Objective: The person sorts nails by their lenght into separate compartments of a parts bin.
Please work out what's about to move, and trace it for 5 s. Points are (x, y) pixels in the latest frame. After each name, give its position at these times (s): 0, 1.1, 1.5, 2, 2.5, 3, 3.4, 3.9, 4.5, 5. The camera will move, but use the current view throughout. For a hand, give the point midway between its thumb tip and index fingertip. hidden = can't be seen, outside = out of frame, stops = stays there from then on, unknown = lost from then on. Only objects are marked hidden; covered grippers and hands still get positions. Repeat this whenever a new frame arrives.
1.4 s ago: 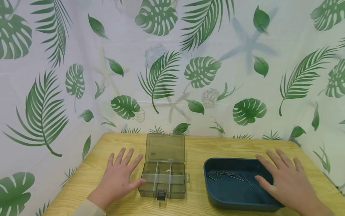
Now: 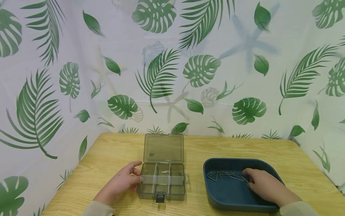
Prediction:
long steel nail: (245, 179) (247, 181) (243, 176) (220, 168) (192, 172) (180, 174) (174, 189) stops
right hand: (242, 172) (246, 176) (242, 172) (221, 163) (195, 166) (183, 168) (182, 169) (189, 166) (221, 165) (228, 169)

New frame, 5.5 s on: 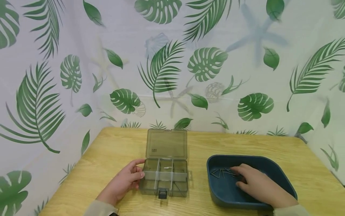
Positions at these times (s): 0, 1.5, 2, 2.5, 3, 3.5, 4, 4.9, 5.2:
long steel nail: (231, 173) (240, 179) (228, 174) (201, 171) (182, 173) (178, 185) stops
right hand: (233, 172) (240, 173) (226, 168) (202, 165) (186, 167) (183, 168) (193, 164) (235, 166) (239, 174)

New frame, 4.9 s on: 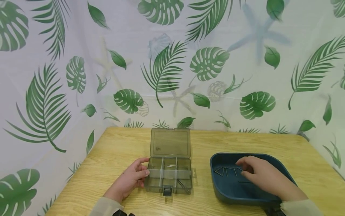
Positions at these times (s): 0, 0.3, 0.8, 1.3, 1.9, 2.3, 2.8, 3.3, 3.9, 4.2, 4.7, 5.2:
long steel nail: (245, 182) (245, 182) (245, 182) (244, 184) (245, 181) (245, 178) (232, 169) (202, 168) (185, 170) (183, 185) stops
right hand: (237, 164) (241, 172) (242, 175) (244, 175) (245, 175) (244, 174) (231, 165) (202, 163) (188, 165) (186, 164) (194, 162) (211, 158)

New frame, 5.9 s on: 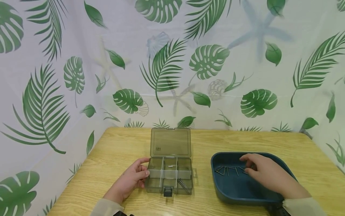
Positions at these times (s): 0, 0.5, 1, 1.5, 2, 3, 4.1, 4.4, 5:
long steel nail: (250, 176) (250, 176) (250, 176) (248, 177) (247, 175) (210, 170) (183, 183) stops
right hand: (241, 160) (249, 169) (251, 171) (252, 173) (251, 172) (212, 166) (189, 166) (193, 165) (209, 160)

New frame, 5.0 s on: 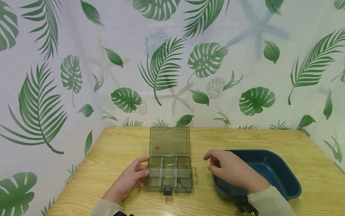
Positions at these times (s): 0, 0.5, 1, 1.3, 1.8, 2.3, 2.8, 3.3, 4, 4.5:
long steel nail: (241, 170) (241, 170) (241, 170) (241, 170) (243, 176) (242, 180) (241, 174) (219, 163) (193, 162) (183, 157)
right hand: (208, 159) (229, 160) (237, 165) (238, 168) (242, 172) (245, 174) (240, 170) (221, 160) (195, 156) (188, 154)

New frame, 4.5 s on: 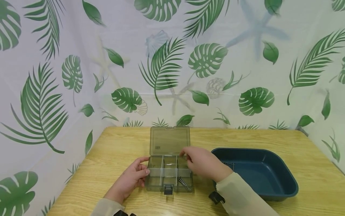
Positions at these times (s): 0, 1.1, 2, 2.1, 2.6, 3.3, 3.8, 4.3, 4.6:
long steel nail: (183, 157) (184, 171) stops
short steel nail: (234, 168) (234, 168) (234, 168) (234, 168) (234, 167) (238, 175) (240, 173) (243, 162) (240, 159)
right hand: (188, 154) (209, 152) (229, 162) (229, 163) (232, 166) (241, 169) (242, 170) (242, 159) (238, 155)

